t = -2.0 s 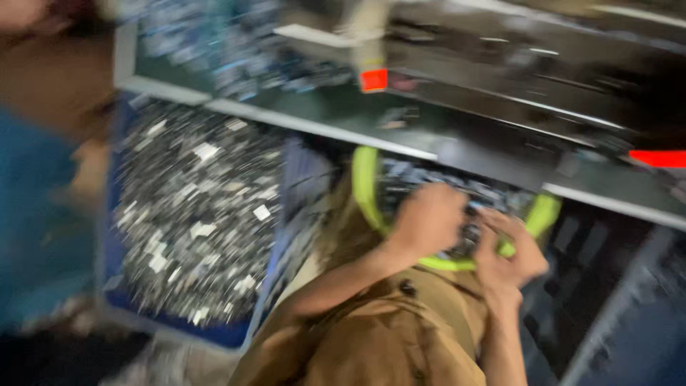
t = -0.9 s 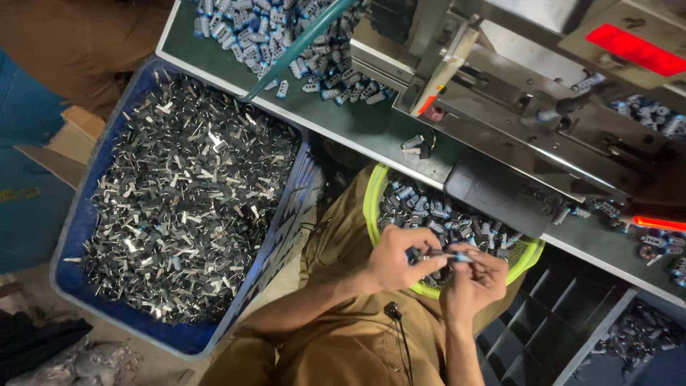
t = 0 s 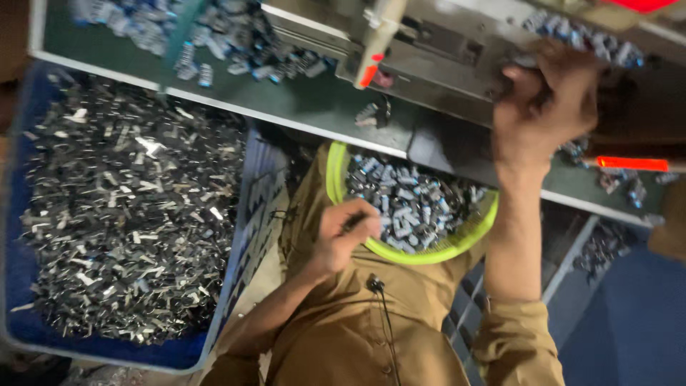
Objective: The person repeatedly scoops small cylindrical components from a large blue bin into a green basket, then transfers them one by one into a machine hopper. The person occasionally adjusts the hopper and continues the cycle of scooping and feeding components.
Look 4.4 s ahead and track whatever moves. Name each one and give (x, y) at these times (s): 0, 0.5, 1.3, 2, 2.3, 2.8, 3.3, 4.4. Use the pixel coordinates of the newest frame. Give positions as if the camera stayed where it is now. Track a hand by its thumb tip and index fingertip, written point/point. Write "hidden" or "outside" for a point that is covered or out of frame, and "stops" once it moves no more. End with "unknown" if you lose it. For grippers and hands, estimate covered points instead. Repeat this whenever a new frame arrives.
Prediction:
grey lock cylinder with blue end: (523, 61) (503, 64) hidden hidden hidden hidden hidden hidden
grey lock cylinder with blue end: hidden hidden (435, 209) (511, 56) (511, 56) hidden hidden hidden
left hand: (374, 220)/(376, 227) (377, 225)/(376, 225) (320, 225)/(336, 219) (420, 149)/(399, 156) (423, 145)/(402, 153) (416, 138)/(400, 147) (392, 142)/(382, 146) (394, 150)/(381, 154)
right hand: (529, 60)/(545, 55) (412, 208)/(421, 187) (431, 203)/(454, 199) (568, 125)/(570, 86) outside outside outside outside

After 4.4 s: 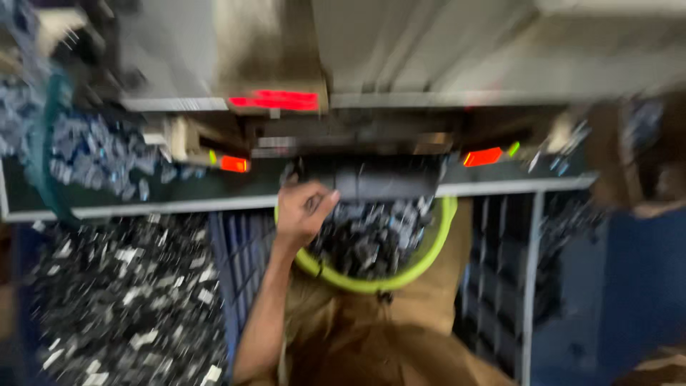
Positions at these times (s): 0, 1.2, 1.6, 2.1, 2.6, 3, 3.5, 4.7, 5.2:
grey lock cylinder with blue end: hidden (361, 243) (383, 225) (352, 233) (357, 192) (362, 155) (368, 101) hidden hidden
black-headed key: hidden (338, 246) (320, 237) (324, 251) (305, 250) (301, 257) hidden hidden hidden
left hand: (336, 195)/(327, 202) (354, 244)/(349, 242) (328, 235)/(326, 233) (336, 251)/(324, 243) (318, 246)/(317, 243) (315, 252)/(317, 249) (324, 262)/(321, 258) (323, 260)/(323, 255) (339, 243)/(343, 238)
right hand: (602, 66)/(630, 40) (373, 238)/(383, 224) (383, 219)/(405, 210) (364, 225)/(381, 220) (409, 111)/(414, 103) (395, 94)/(382, 86) (347, 249)/(348, 239) unknown

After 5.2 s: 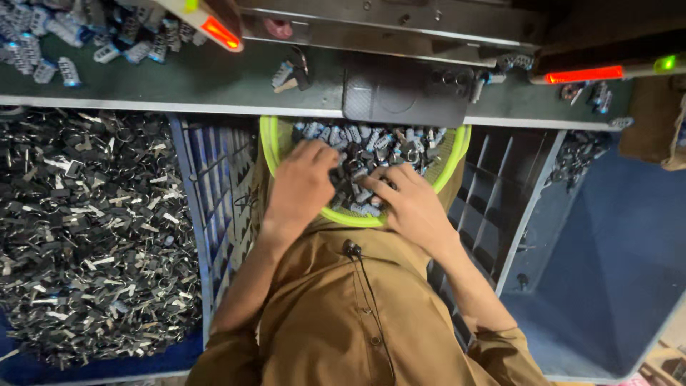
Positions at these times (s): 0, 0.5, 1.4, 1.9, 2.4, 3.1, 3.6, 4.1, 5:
grey lock cylinder with blue end: hidden hidden hidden hidden hidden (372, 191) (434, 46) hidden hidden
left hand: (332, 166)/(337, 161) (369, 197)/(364, 184) (293, 190)/(311, 198) (319, 188)/(324, 201) (316, 196)/(321, 203) (354, 200)/(351, 190) (367, 198)/(371, 184) (384, 175)/(392, 163) (355, 199)/(351, 189)
right hand: (381, 196)/(371, 177) (388, 190)/(398, 180) unknown

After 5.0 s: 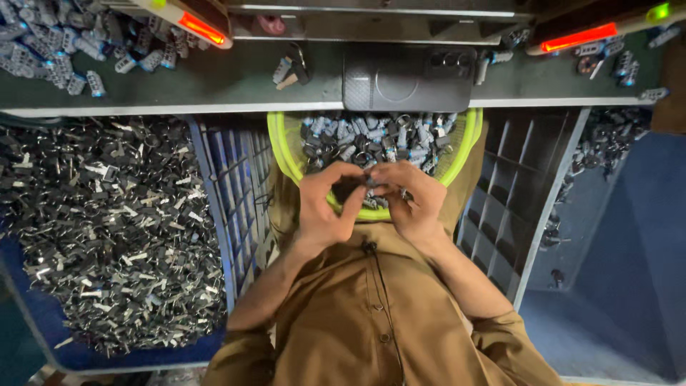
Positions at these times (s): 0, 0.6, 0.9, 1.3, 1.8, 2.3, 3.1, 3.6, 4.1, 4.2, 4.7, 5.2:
grey lock cylinder with blue end: (373, 180) (416, 118) (359, 125) (437, 140) (502, 152) (458, 156) (403, 161) (392, 137) outside outside hidden hidden
grey lock cylinder with blue end: hidden hidden hidden hidden hidden hidden hidden hidden hidden hidden (370, 173) (411, 136)
black-headed key: (349, 184) hidden hidden hidden (328, 170) (333, 180) (344, 201) hidden hidden hidden hidden hidden
left hand: (362, 188)/(358, 178) (303, 190)/(317, 192) (351, 186)/(350, 180) (369, 171)/(365, 158) (344, 171)/(338, 165) (349, 184)/(351, 167) (367, 194)/(360, 188) (323, 185)/(336, 194) (335, 182)/(337, 193) (337, 185)/(338, 193) (354, 180)/(347, 167) (225, 200)/(277, 208)
right hand: (390, 188)/(379, 178) (412, 115)/(442, 105) (369, 125)/(385, 119) (420, 175)/(419, 162) (501, 147)/(516, 146) (495, 158)/(507, 146) (404, 161)/(415, 156) (393, 136)/(421, 133) outside (429, 25)/(404, 11) (378, 174)/(375, 166) (397, 123)/(427, 120)

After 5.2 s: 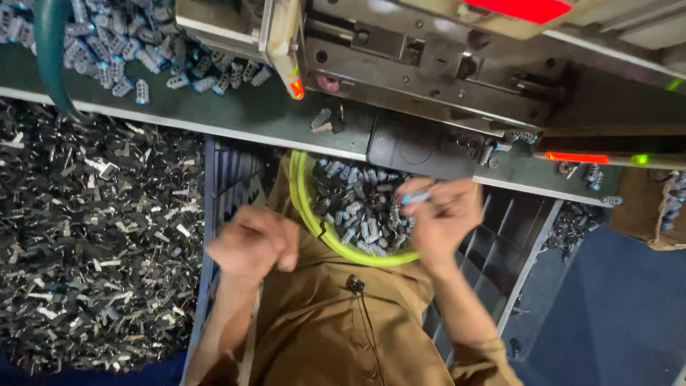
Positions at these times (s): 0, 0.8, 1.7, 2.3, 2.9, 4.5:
grey lock cylinder with blue end: (415, 198) (448, 61) hidden hidden hidden hidden
grey lock cylinder with blue end: hidden hidden (382, 212) (447, 52) (445, 60) hidden
left hand: (241, 228)/(287, 243) (336, 201)/(336, 194) (363, 230)/(366, 227) (326, 230)/(336, 239) (346, 237)/(341, 225) (339, 208)/(359, 194)
right hand: (410, 187)/(438, 191) (351, 223)/(348, 202) (380, 217)/(392, 210) (460, 55)/(466, 42) (365, 232)/(361, 223) (467, 108)/(464, 101)

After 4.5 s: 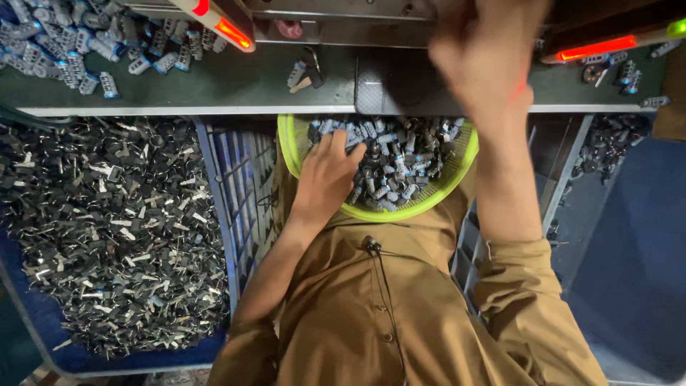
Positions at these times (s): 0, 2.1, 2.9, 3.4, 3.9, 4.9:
left hand: (341, 166)/(359, 147) (324, 200)/(328, 201) (370, 199)/(367, 184) (346, 181)/(351, 179) (383, 149)/(374, 150) (363, 195)/(359, 180)
right hand: (455, 16)/(449, 7) (438, 87)/(449, 82) (392, 179)/(410, 171) unknown

